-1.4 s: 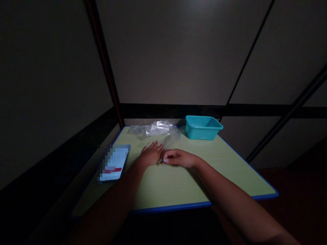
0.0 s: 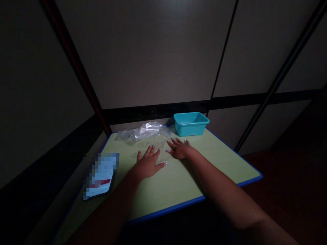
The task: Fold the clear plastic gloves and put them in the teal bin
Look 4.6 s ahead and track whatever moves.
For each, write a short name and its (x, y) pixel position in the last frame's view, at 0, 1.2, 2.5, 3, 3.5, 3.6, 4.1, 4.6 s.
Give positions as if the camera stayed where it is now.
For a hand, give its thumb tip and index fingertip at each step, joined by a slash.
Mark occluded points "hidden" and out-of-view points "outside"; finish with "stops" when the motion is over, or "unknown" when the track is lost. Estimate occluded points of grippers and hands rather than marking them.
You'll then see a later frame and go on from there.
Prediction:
clear plastic glove: (157, 151) (162, 149) (162, 160) (163, 160) stops
left hand: (165, 163)/(160, 149) (161, 155)/(155, 158) (164, 176)/(162, 153) (167, 166)/(163, 150) (167, 171)/(159, 149) stops

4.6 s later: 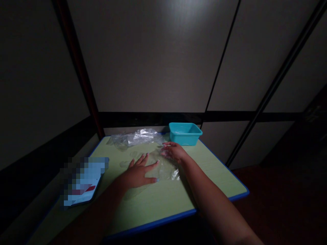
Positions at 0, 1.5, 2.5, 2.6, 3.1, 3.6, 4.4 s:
right hand: (164, 146)/(163, 144) (164, 147)/(169, 147) (167, 141)/(166, 146) (168, 139)/(166, 147) (164, 151)/(168, 149) stops

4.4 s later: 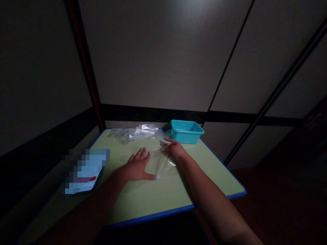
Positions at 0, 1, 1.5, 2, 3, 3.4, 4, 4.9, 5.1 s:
right hand: (165, 147)/(165, 139) (167, 136)/(161, 138) (164, 142)/(163, 143) (157, 147)/(155, 149) (161, 144)/(159, 135) (159, 153)/(156, 146) (156, 153)/(156, 147) (154, 168)/(155, 148) (155, 168)/(153, 149)

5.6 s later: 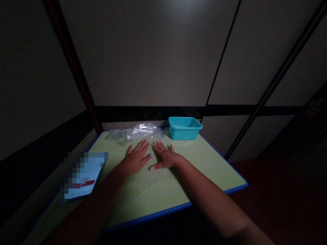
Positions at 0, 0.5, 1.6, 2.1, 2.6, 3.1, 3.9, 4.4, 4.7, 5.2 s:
left hand: (150, 155)/(150, 144) (154, 158)/(151, 147) (151, 158)/(147, 148) (152, 159)/(146, 149) (151, 159)/(146, 149) (151, 160)/(147, 149) (149, 161)/(149, 143) (148, 186)/(151, 153) (150, 182)/(152, 149) (144, 153)/(141, 153)
right hand: (150, 170)/(153, 143) (153, 171)/(155, 144) (152, 155)/(153, 145) (158, 150)/(160, 142) (157, 152)/(159, 143) (161, 152)/(161, 142) (170, 148)/(169, 142) stops

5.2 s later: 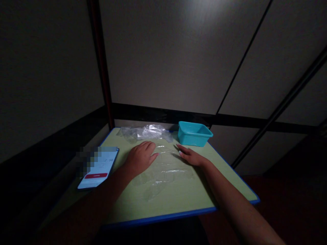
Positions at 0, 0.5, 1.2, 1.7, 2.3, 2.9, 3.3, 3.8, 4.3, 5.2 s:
left hand: (156, 153)/(153, 152) (156, 160)/(152, 162) (158, 159)/(150, 161) (159, 156)/(156, 152) (159, 184)/(162, 157) (159, 162)/(160, 144) (156, 168)/(150, 151) (159, 178)/(157, 155) (157, 180)/(157, 155) (166, 178)/(166, 166)
right hand: (179, 153)/(176, 145) (180, 152)/(177, 145) (181, 150)/(178, 144) (180, 152)/(177, 144) (180, 152)/(177, 144) (175, 164)/(172, 146) unknown

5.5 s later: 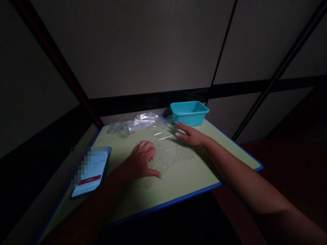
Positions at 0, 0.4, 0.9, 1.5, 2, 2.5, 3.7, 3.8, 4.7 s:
left hand: (161, 179)/(152, 161) (162, 169)/(152, 158) (162, 173)/(155, 167) (160, 187)/(158, 161) (157, 185)/(163, 152) (161, 174)/(169, 160) (164, 183)/(157, 173) (163, 183)/(156, 173) (159, 157)/(154, 159)

